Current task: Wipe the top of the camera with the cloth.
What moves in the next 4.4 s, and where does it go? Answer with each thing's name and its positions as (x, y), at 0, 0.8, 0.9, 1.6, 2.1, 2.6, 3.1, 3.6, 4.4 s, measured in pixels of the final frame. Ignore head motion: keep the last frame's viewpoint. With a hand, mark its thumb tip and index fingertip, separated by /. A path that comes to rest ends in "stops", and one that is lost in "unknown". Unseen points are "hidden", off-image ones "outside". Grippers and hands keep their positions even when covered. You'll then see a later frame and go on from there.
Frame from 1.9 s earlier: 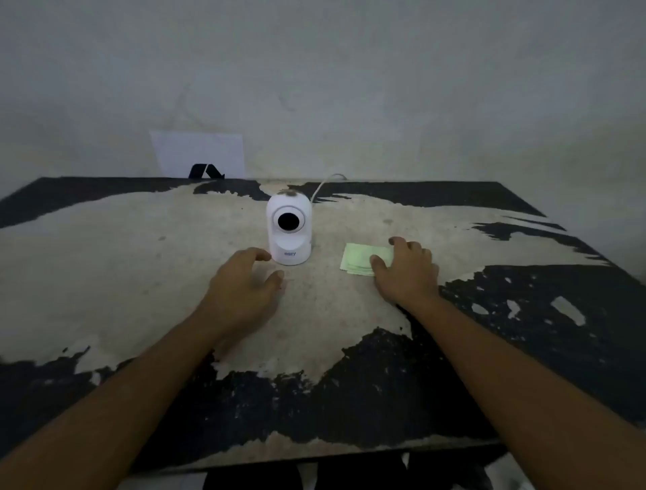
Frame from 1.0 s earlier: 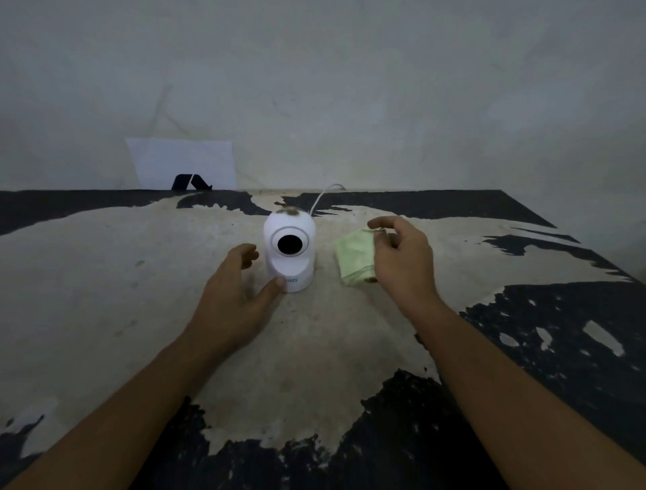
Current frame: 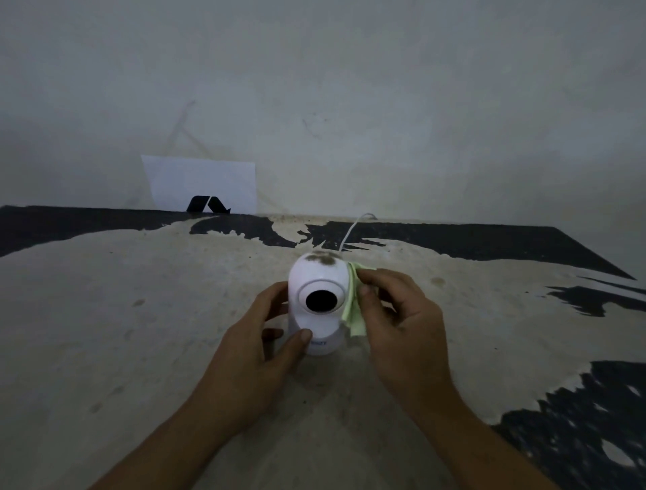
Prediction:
light green cloth: (354, 299) (358, 279) (352, 280) (342, 286) (349, 273) (357, 279) (360, 289) (360, 284) (352, 287)
right hand: (359, 289)/(357, 267) (372, 289)/(370, 265) (371, 288)/(370, 265) (353, 299)/(354, 278) (355, 294)/(358, 266) (367, 290)/(358, 265) (372, 288)/(357, 266) (376, 287)/(359, 278) (366, 291)/(354, 267)

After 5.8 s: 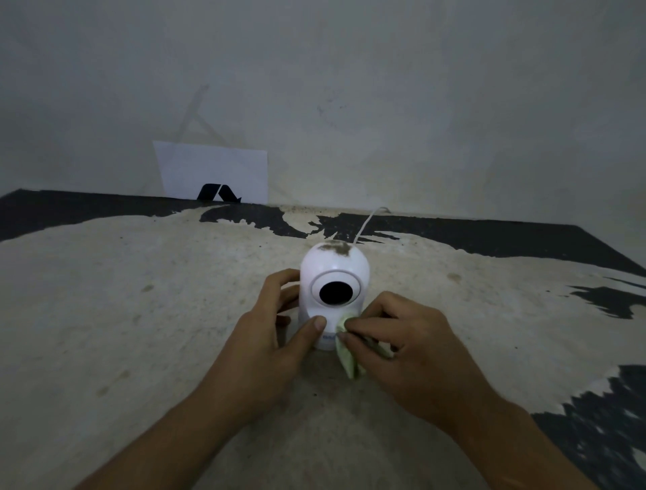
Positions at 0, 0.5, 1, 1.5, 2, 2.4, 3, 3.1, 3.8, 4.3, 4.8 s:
light green cloth: (349, 346) (364, 341) (361, 264) (366, 280) (377, 276) (347, 267) (363, 260) (370, 267) (352, 266) (346, 261) (347, 262)
right hand: (342, 344)/(333, 339) (351, 339)/(346, 332) (364, 294)/(367, 262) (380, 277)/(376, 248) (387, 283)/(382, 249) (346, 291)/(349, 256) (377, 273)/(372, 250) (386, 273)/(376, 253) (343, 298)/(339, 265) (358, 274)/(351, 249) (376, 277)/(355, 259)

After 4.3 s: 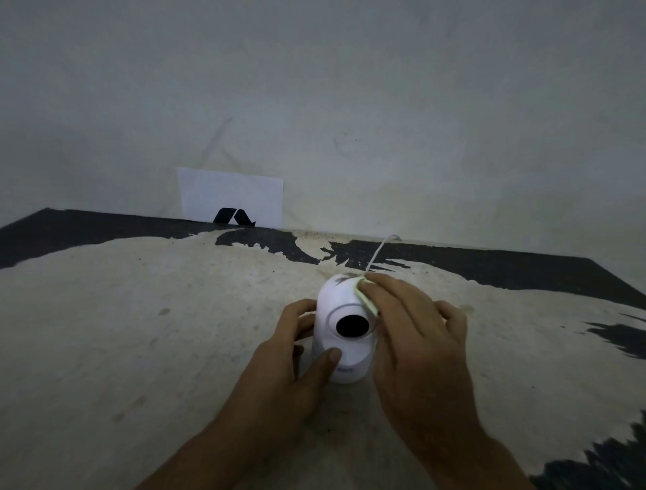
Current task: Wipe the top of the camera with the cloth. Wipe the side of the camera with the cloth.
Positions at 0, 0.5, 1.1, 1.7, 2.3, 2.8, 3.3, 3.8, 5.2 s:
light green cloth: (364, 296) (365, 297) (383, 282) (366, 282) (371, 274) (366, 282) (364, 274) (407, 301) (365, 276)
left hand: (348, 350)/(331, 300) (348, 352)/(331, 297) (347, 350)/(329, 297) (348, 353)/(332, 301) (346, 353)/(329, 297) (347, 350)/(329, 297) (347, 350)/(331, 299) (340, 330)/(316, 302) (362, 299)/(363, 268)
right hand: (377, 311)/(369, 283) (395, 314)/(372, 293) (395, 291)/(371, 271) (388, 293)/(365, 271) (391, 285)/(362, 266) (394, 293)/(365, 277) (382, 277)/(354, 270) (429, 286)/(423, 274) (344, 336)/(368, 280)

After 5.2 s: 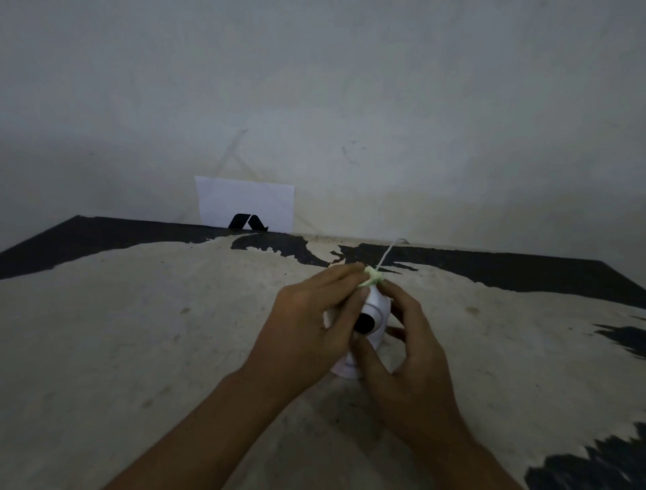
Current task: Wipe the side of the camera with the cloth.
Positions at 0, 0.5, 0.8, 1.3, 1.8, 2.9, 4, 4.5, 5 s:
light green cloth: (370, 277) (362, 273) (373, 279) (371, 278) (349, 280) (327, 337) (358, 270) (367, 287) (333, 329)
left hand: (367, 298)/(369, 269) (344, 274)/(361, 262) (358, 275)/(379, 264) (358, 268)/(378, 269) (344, 302)/(349, 262) (335, 343)/(345, 309) (345, 267)/(371, 269) (339, 327)/(370, 287) (352, 396)/(321, 307)
right hand: (351, 333)/(373, 281) (348, 332)/(378, 283) (348, 335)/(381, 285) (348, 333)/(376, 291) (355, 333)/(382, 292) (352, 334)/(381, 293) (354, 335)/(380, 292) (352, 332)/(378, 293) (370, 333)/(378, 294)

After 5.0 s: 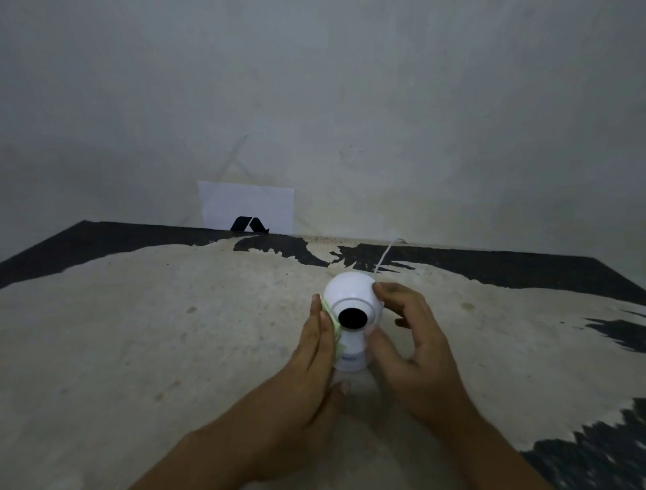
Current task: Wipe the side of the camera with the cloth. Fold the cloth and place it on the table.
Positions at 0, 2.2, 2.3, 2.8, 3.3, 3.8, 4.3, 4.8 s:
light green cloth: (332, 323) (332, 314) (329, 327) (328, 330) (359, 270) (324, 308) (341, 367) (460, 434)
left hand: (351, 384)/(321, 303) (362, 375)/(327, 293) (367, 392)/(327, 306) (371, 387)/(331, 316) (341, 281)/(363, 261) (327, 304)/(338, 277) (341, 357)/(329, 349) (449, 397)/(444, 394)
right hand: (368, 327)/(375, 291) (382, 316)/(377, 292) (383, 315)/(379, 289) (381, 314)/(378, 288) (381, 313)/(378, 285) (382, 314)/(377, 285) (391, 317)/(399, 292) (485, 424)/(462, 399)

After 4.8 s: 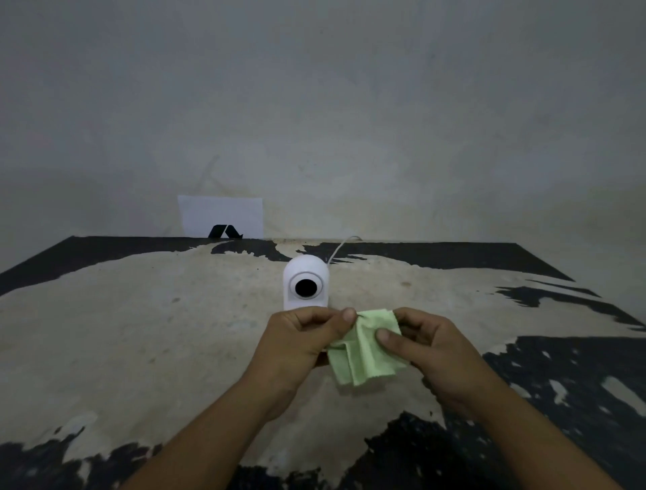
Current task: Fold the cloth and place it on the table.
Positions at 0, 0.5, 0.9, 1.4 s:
light green cloth: (364, 346) (423, 348) (402, 319) (395, 310)
left hand: (354, 320)/(357, 324) (406, 339)/(392, 327) (382, 313)/(383, 303) (381, 320)/(380, 300)
right hand: (379, 337)/(368, 326) (418, 328)/(414, 323) (412, 304)/(419, 294) (414, 308)/(408, 299)

